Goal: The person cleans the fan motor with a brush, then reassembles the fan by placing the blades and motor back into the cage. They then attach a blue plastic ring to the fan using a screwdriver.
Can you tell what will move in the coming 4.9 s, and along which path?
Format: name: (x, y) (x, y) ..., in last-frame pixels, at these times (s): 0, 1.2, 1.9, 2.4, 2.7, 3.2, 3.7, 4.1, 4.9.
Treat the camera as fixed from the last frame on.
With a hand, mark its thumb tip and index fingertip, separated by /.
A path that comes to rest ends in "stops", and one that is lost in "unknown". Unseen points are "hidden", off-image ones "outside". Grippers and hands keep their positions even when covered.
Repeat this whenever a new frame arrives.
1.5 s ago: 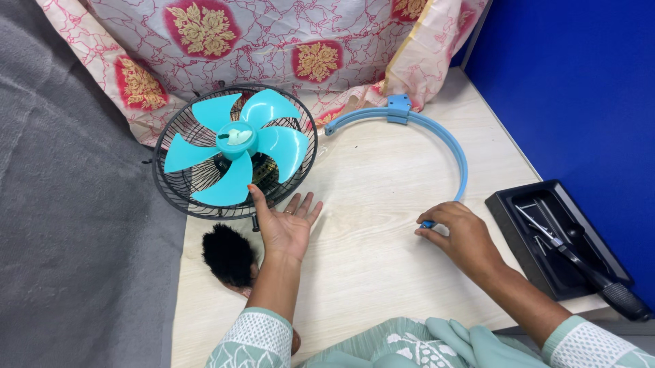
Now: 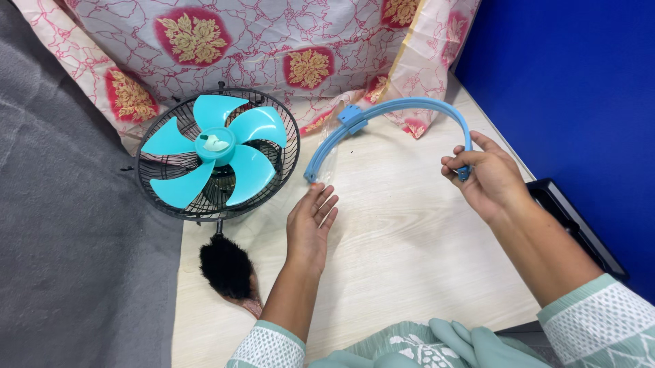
curved blue plastic ring piece: (387, 106) (336, 141) (353, 141) (351, 139) (346, 125) (330, 135) (299, 166) (296, 264) (225, 285)
black-handled screwdriver: (582, 260) (582, 260) (581, 242) (580, 244) (563, 214) (505, 176) (487, 174) (494, 162) (429, 167)
clear plastic wrapper: (325, 153) (300, 202) (315, 205) (315, 205) (314, 207) (319, 226) (329, 256) (353, 281) (312, 319)
left hand: (313, 187)/(325, 186) (433, 204)/(443, 185) (444, 207)/(453, 188) (448, 204)/(456, 181) (447, 179)/(451, 156) (437, 158)/(448, 135) (412, 146)/(421, 120) (384, 136)/(388, 117) (308, 145)/(314, 123)
right hand: (455, 163)/(473, 136) (457, 177)/(435, 176) (554, 242)/(560, 221) (553, 245)/(559, 230) (533, 214)/(543, 200) (470, 172)/(467, 153) (453, 146)/(443, 113) (450, 149)/(439, 117) (404, 178)/(388, 142)

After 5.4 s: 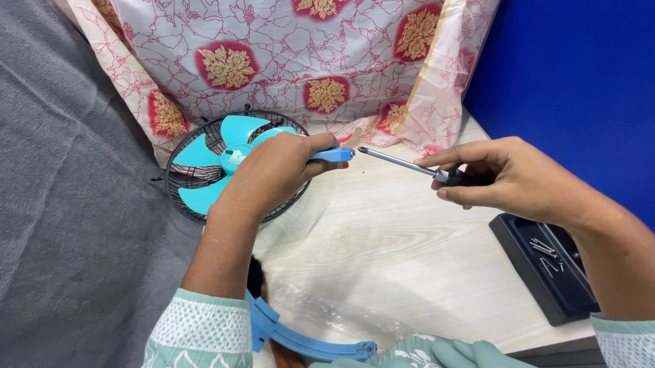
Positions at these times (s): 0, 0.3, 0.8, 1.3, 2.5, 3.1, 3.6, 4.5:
curved blue plastic ring piece: (254, 309) (233, 307) (234, 301) (246, 317) (210, 265) stops
black-handled screwdriver: (455, 179) (445, 183) (429, 197) (431, 197) (435, 185) (447, 185) (446, 208) (442, 205)
left hand: (337, 167)/(337, 151) (321, 172)/(326, 158) (319, 188)/(325, 178) (320, 185)/(327, 171) (338, 197)/(334, 182) stops
right hand: (437, 194)/(424, 167) (424, 201)/(407, 170) (408, 215)/(387, 185) (411, 214)/(392, 186) (400, 194)/(379, 181) (473, 198)/(397, 173) (432, 204)/(403, 191) (425, 204)/(405, 192)

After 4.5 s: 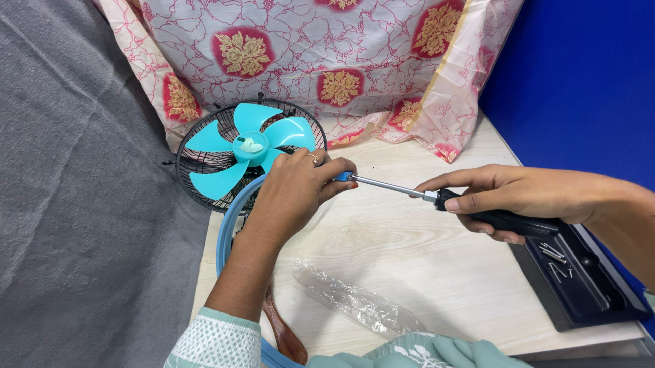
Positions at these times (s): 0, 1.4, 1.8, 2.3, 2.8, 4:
black-handled screwdriver: (458, 203) (454, 194) (458, 204) (457, 194) (458, 206) (457, 187)
right hand: (441, 202)/(419, 188) (442, 212)/(456, 207) (459, 205)/(455, 214) (453, 224)/(441, 185) (481, 212)/(453, 205) (470, 207)/(465, 177)

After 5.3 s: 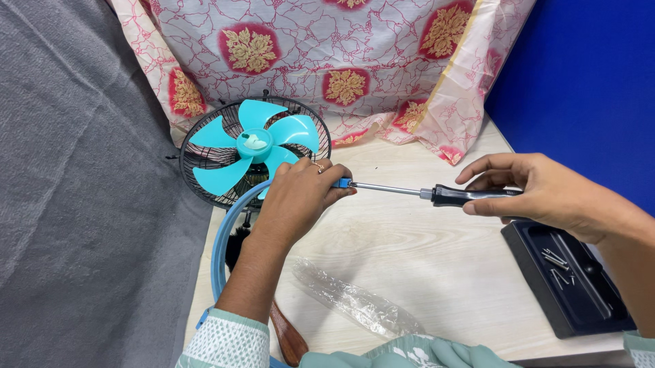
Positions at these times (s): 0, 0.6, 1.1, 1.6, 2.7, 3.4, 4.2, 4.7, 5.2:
black-handled screwdriver: (456, 197) (458, 197) (459, 203) (459, 208) (460, 216) (462, 206) (461, 204) (460, 199) (463, 211)
right hand: (464, 211)/(461, 185) (465, 213)/(465, 192) (462, 190)/(464, 206) (456, 196)/(462, 211) (479, 222)/(461, 216) (474, 231)/(470, 204) (472, 213)/(470, 198) (481, 213)/(479, 195) (474, 195)/(467, 202)

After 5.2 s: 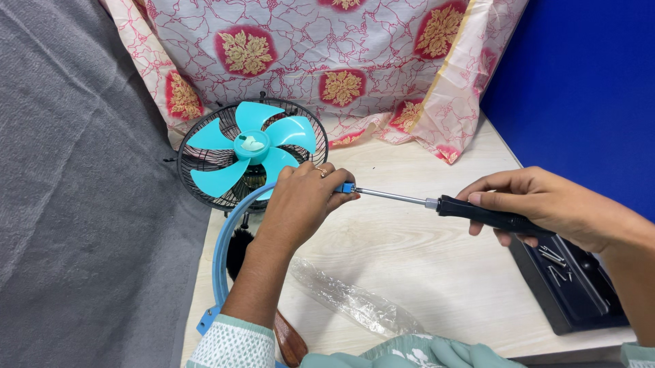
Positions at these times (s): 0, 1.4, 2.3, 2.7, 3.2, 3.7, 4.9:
right hand: (472, 193)/(465, 201) (472, 187)/(465, 197) (479, 181)/(467, 192) (472, 214)/(468, 189) (475, 190)/(473, 192) (478, 189)/(470, 193) (478, 208)/(475, 177)

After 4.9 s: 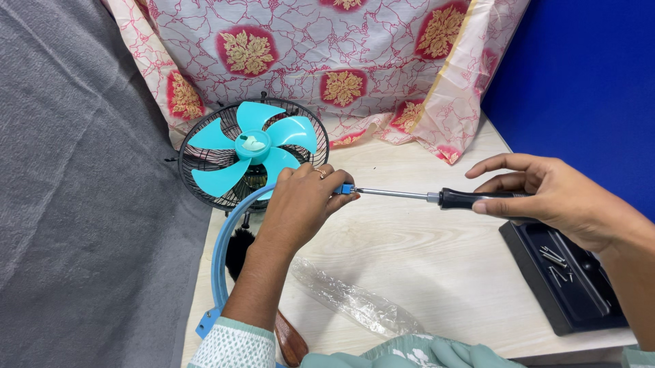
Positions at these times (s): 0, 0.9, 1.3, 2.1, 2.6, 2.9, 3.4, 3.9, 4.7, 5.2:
curved blue plastic ring piece: (217, 266) (216, 264) (218, 264) (219, 264) (219, 263) (222, 262) (237, 246) (242, 244) (251, 236) (247, 240)
black-handled screwdriver: (461, 199) (458, 208) (458, 206) (459, 209) (460, 214) (462, 210) (469, 231) (517, 248) (517, 236) (450, 223)
black plastic tray with screws: (566, 274) (566, 274) (566, 274) (566, 274) (566, 274) (566, 274) (566, 274) (566, 274) (587, 273) (502, 237)
left hand: (359, 200)/(346, 190) (358, 202)/(346, 191) (359, 201)/(347, 189) (360, 202)/(348, 190) (359, 202)/(348, 191) (363, 201)/(351, 190) (372, 197)/(361, 186) (378, 197)/(364, 187) (393, 197)/(378, 187) (389, 196)/(376, 185)
right hand: (479, 209)/(475, 179) (473, 210)/(470, 196) (470, 208)/(470, 194) (465, 222)/(469, 200) (466, 198)/(461, 214) (463, 224)/(465, 207) (464, 244)/(460, 234) (503, 271)/(508, 268) (514, 261)/(523, 247) (454, 247)/(456, 227)

